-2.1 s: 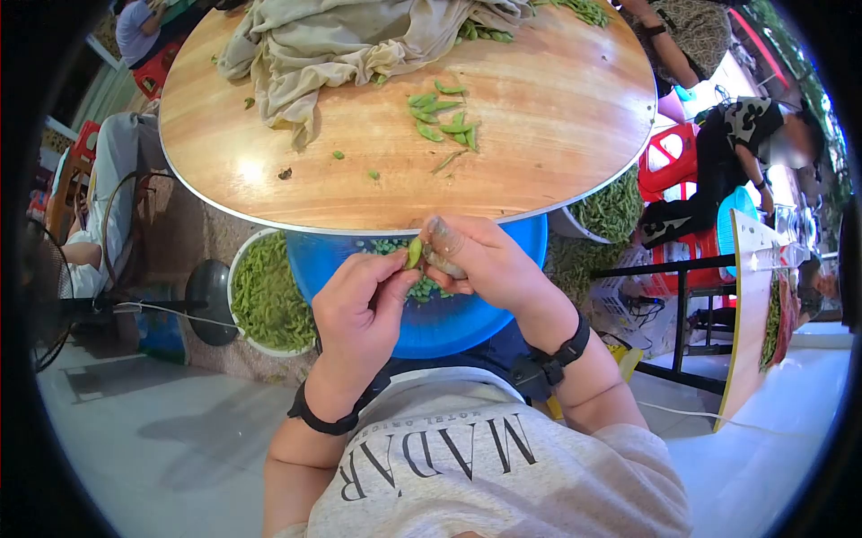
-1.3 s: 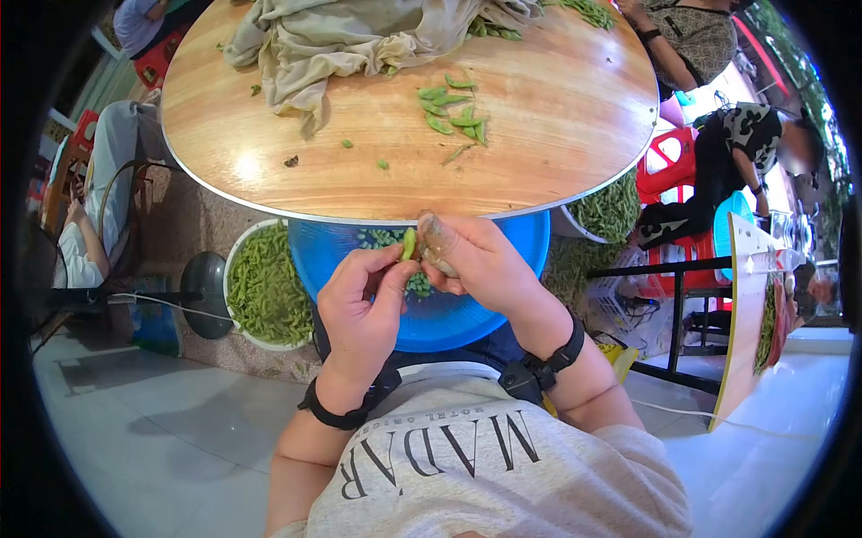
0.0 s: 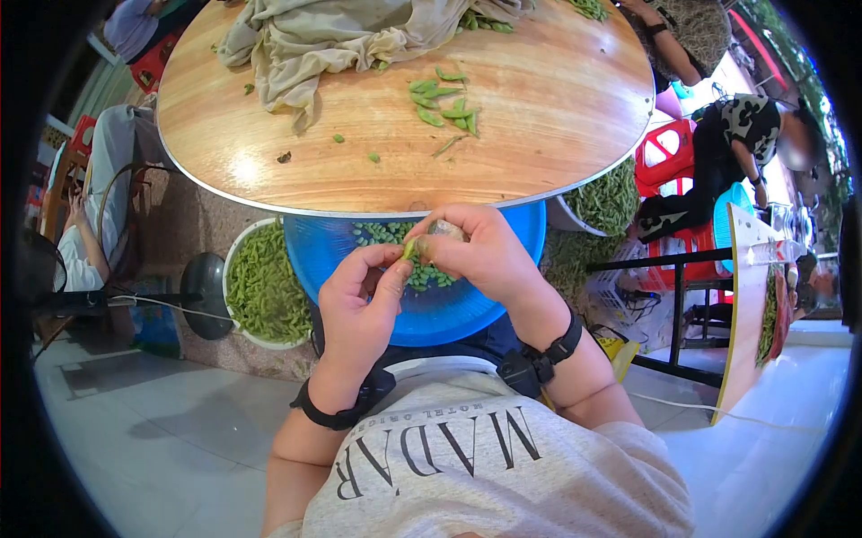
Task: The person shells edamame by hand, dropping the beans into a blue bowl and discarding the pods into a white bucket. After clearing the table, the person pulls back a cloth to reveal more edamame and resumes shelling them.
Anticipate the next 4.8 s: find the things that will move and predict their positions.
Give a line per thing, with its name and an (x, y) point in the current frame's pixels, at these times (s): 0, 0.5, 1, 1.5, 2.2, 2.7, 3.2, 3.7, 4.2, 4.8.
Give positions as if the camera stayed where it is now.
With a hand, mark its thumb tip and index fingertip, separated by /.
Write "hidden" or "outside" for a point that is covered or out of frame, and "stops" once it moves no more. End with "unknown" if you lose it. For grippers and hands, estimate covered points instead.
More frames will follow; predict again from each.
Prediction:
small grey shelling tool: (446, 231) (445, 239) (440, 251) (442, 241) (445, 252) (438, 261) (436, 262) (488, 176) (486, 101) (442, 250)
green edamame pod: (409, 249) (403, 250) (410, 273) (411, 252) (417, 256) (410, 263) (403, 267) (253, 274) hidden hidden
green edamame pod: (457, 113) (457, 113) (457, 113) (457, 113) (457, 113) (457, 113) (457, 113) (457, 113) (448, 114) (414, 236)
left hand: (404, 265)/(402, 253) (390, 255)/(394, 252) (414, 283)/(412, 282) (407, 254)/(411, 254) (405, 270)/(408, 258) (396, 273)/(400, 267) (395, 268)/(395, 270) (260, 271)/(253, 261) (400, 203)/(386, 179) (412, 258)/(406, 243)
right hand: (421, 242)/(414, 242) (421, 249)/(416, 244) (416, 268)/(416, 269) (420, 252)/(419, 247) (422, 259)/(425, 270) (420, 275)/(417, 273) (409, 279)/(414, 268) (473, 182)/(472, 175) (463, 111)/(457, 113) (427, 214)/(424, 252)

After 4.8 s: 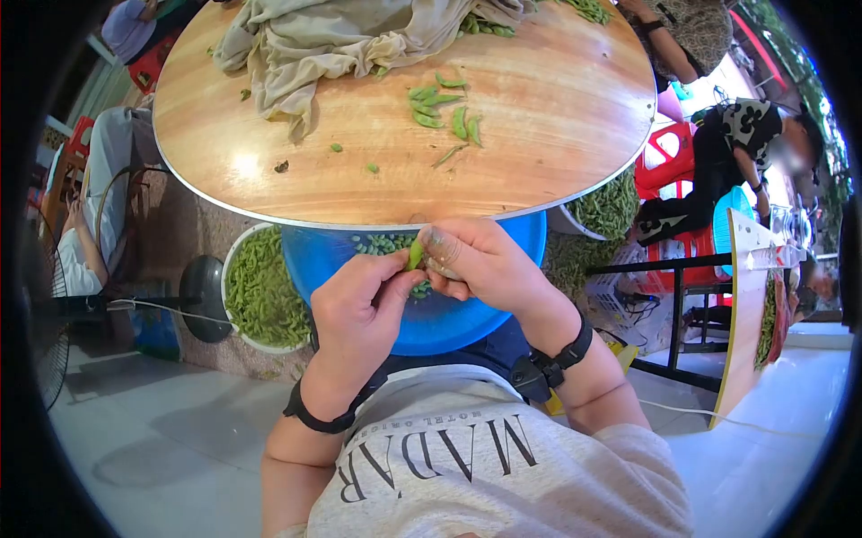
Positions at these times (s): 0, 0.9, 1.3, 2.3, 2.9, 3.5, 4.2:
small grey shelling tool: (443, 268) hidden hidden (451, 273) (451, 276) (456, 275) (445, 85)
green edamame pod: (415, 253) (400, 261) (399, 273) (428, 273) (420, 277) (427, 283) hidden
green edamame pod: (442, 100) (442, 100) (442, 100) (442, 100) (442, 100) (442, 100) (408, 115)
left hand: (412, 274)/(406, 259) (397, 275)/(399, 268) (382, 265)/(395, 268) (420, 292)/(422, 277) (408, 282)/(412, 287) (410, 289)/(419, 287) (308, 244)/(320, 226)
right hand: (428, 231)/(424, 269) (405, 248)/(412, 271) (406, 283)/(416, 281) (432, 283)/(429, 284) (425, 292)/(427, 273) (445, 284)/(438, 272) (420, 106)/(415, 99)

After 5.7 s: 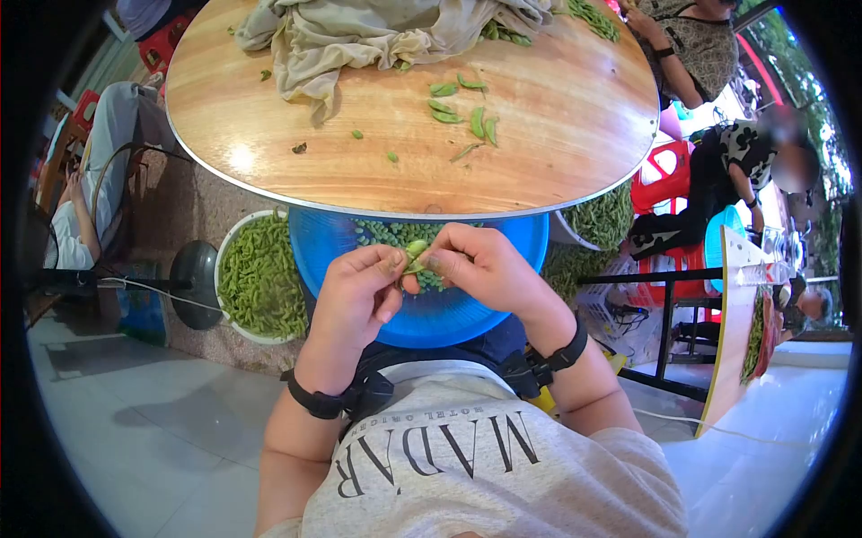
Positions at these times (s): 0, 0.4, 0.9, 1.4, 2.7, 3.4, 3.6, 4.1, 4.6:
small grey shelling tool: hidden (464, 255) (458, 265) (507, 127) (469, 262) (466, 271) (460, 272) hidden hidden
green edamame pod: (415, 254) (433, 281) (429, 269) (288, 265) hidden hidden hidden hidden hidden
green edamame pod: (471, 83) (471, 83) (471, 83) (471, 83) (429, 249) (427, 257) (428, 260) (425, 260) (435, 262)
left hand: (399, 253)/(410, 262) (420, 282)/(428, 285) (418, 273)/(419, 284) (292, 278)/(291, 266) (435, 259)/(429, 250) (435, 269)/(435, 250) (435, 274)/(435, 254) (427, 270)/(433, 254) (440, 269)/(441, 253)
right hand: (430, 261)/(432, 264) (441, 276)/(438, 271) (437, 281)/(438, 261) (489, 137)/(486, 121) (463, 232)/(445, 256) (460, 238)/(448, 269) (450, 240)/(445, 272) (439, 245)/(435, 265) (447, 248)/(452, 267)

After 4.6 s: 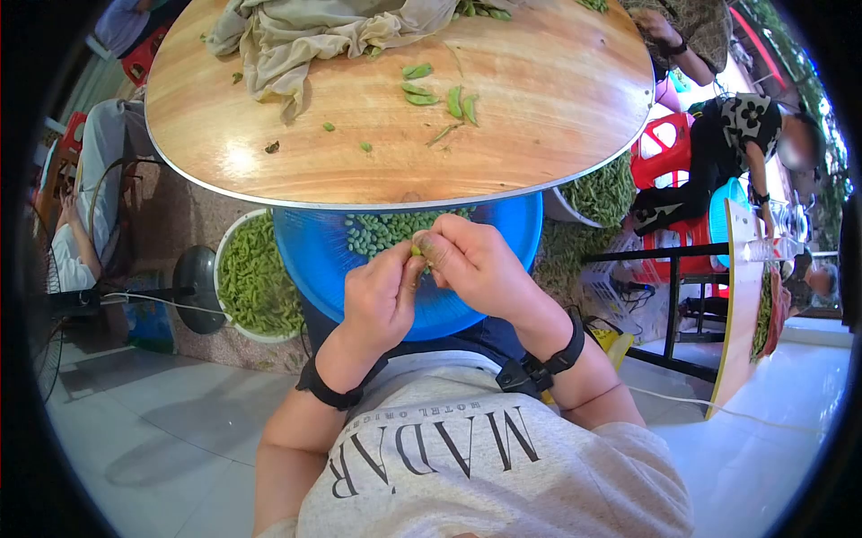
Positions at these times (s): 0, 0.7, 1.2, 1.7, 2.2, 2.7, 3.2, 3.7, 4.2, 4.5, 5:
small grey shelling tool: hidden hidden (449, 251) (452, 243) (456, 240) (442, 261) (461, 68) (441, 57) (432, 174) (426, 261) (428, 254)
green edamame pod: (419, 253) (419, 263) (420, 279) (410, 255) (399, 255) (390, 262) hidden hidden hidden hidden hidden
green edamame pod: (416, 70) (416, 70) (416, 70) (416, 70) (416, 70) (416, 70) (416, 70) (411, 71) (402, 227) (402, 255) (393, 253)
left hand: (419, 261)/(419, 245) (411, 263)/(417, 274) (413, 267)/(419, 271) (407, 252)/(411, 258) (399, 254)/(399, 246) (402, 264)/(395, 256) (227, 307)/(212, 286) (321, 199)/(328, 180) (399, 247)/(399, 237) (396, 267)/(394, 256) (389, 264)/(387, 258)
right hand: (423, 240)/(431, 258) (436, 244)/(433, 267) (425, 263)/(424, 257) (429, 248)/(426, 250) (433, 245)/(431, 244) (411, 276)/(416, 264) (441, 81)/(442, 69) (419, 73)/(414, 76) (427, 197)/(419, 230) (409, 231)/(420, 264) (397, 228)/(412, 263)

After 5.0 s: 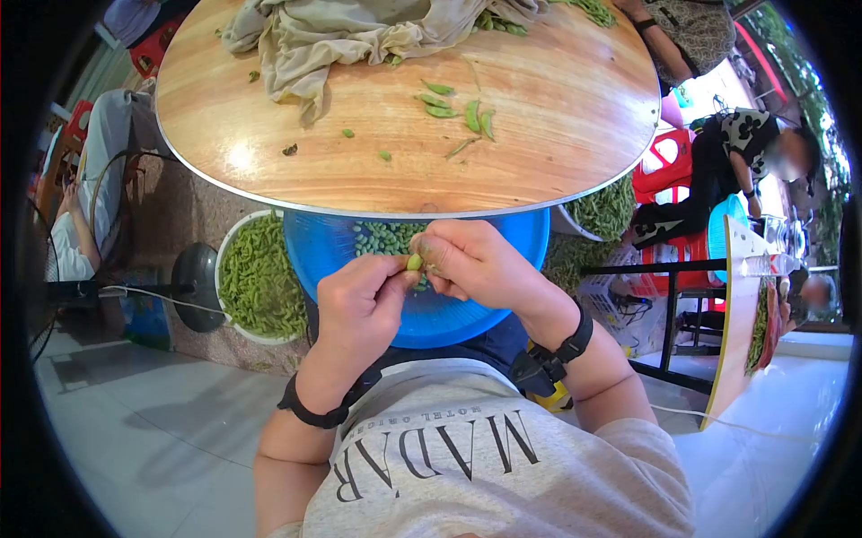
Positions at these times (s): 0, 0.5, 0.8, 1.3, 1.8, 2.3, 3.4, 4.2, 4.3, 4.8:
small grey shelling tool: (448, 265) (449, 259) (451, 267) (461, 226) (471, 182) (452, 257) (449, 256) (522, 140) (500, 164) (315, 268)
green edamame pod: (414, 262) (414, 268) (416, 291) (237, 276) hidden hidden hidden hidden hidden hidden
green edamame pod: (438, 87) (438, 87) (438, 87) (440, 88) (426, 209) (424, 243) (416, 270) hidden hidden hidden
green edamame pod: (486, 124) (486, 124) (486, 124) (486, 124) (486, 124) (486, 124) (486, 124) (482, 130) (458, 160) (269, 275)
left hand: (408, 272)/(407, 267) (405, 272)/(411, 276) (414, 288)/(414, 293) (243, 287)/(239, 263) (414, 227)/(413, 204) (414, 258)/(418, 239) (404, 269)/(407, 272) (318, 247)/(321, 230) (395, 221)/(399, 203) (262, 282)/(265, 268)
right hand: (420, 238)/(432, 273) (419, 274)/(441, 265) (425, 298)/(426, 280) (454, 93)/(458, 83) (441, 202)/(442, 204) (434, 219)/(429, 252) (426, 271)/(425, 260) (495, 144)/(494, 145) (470, 169)/(469, 173) (289, 295)/(301, 293)

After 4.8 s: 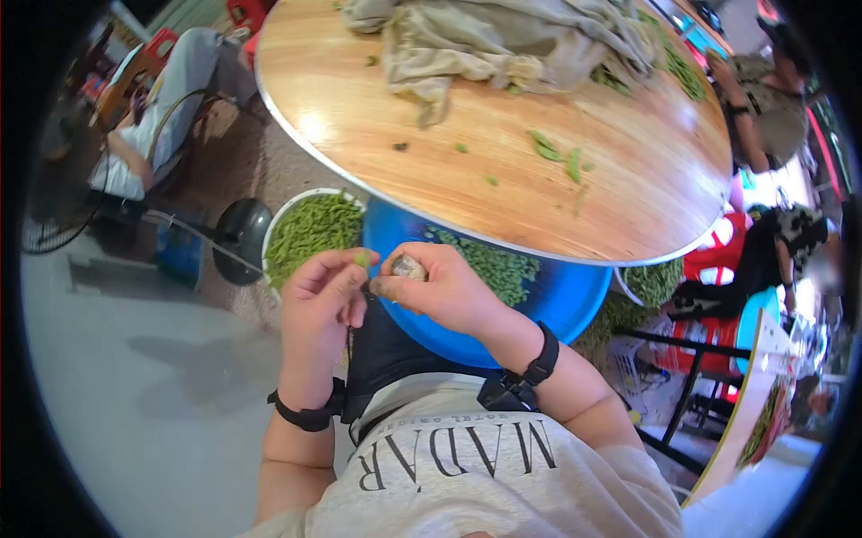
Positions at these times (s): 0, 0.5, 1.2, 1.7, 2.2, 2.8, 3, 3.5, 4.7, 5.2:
small grey shelling tool: (409, 268) (357, 293) (451, 301) (517, 304) (507, 314) (550, 257) (564, 128) (531, 211) (515, 300) hidden
green edamame pod: (362, 261) (333, 282) (418, 297) (478, 305) (484, 314) (393, 269) (315, 265) hidden hidden hidden
green edamame pod: (543, 140) (543, 140) (543, 140) (543, 140) (543, 140) (543, 140) (539, 138) (491, 227) (485, 276) (481, 279)
left hand: (356, 266)/(361, 254) (332, 293)/(327, 281) (407, 305)/(408, 293) (462, 302)/(467, 305) (473, 304)/(471, 313) (390, 269)/(390, 269) (322, 262)/(319, 248) (495, 248)/(488, 221) (484, 293)/(484, 284) (483, 294)/(484, 285)
right hand: (378, 286)/(386, 287) (331, 255)/(343, 299) (421, 285)/(433, 309) (490, 317)/(502, 306) (490, 324)/(495, 309) (538, 261)/(536, 255) (558, 130)/(566, 132) (508, 215)/(499, 219) (505, 261)/(498, 295) (497, 266)/(498, 296)

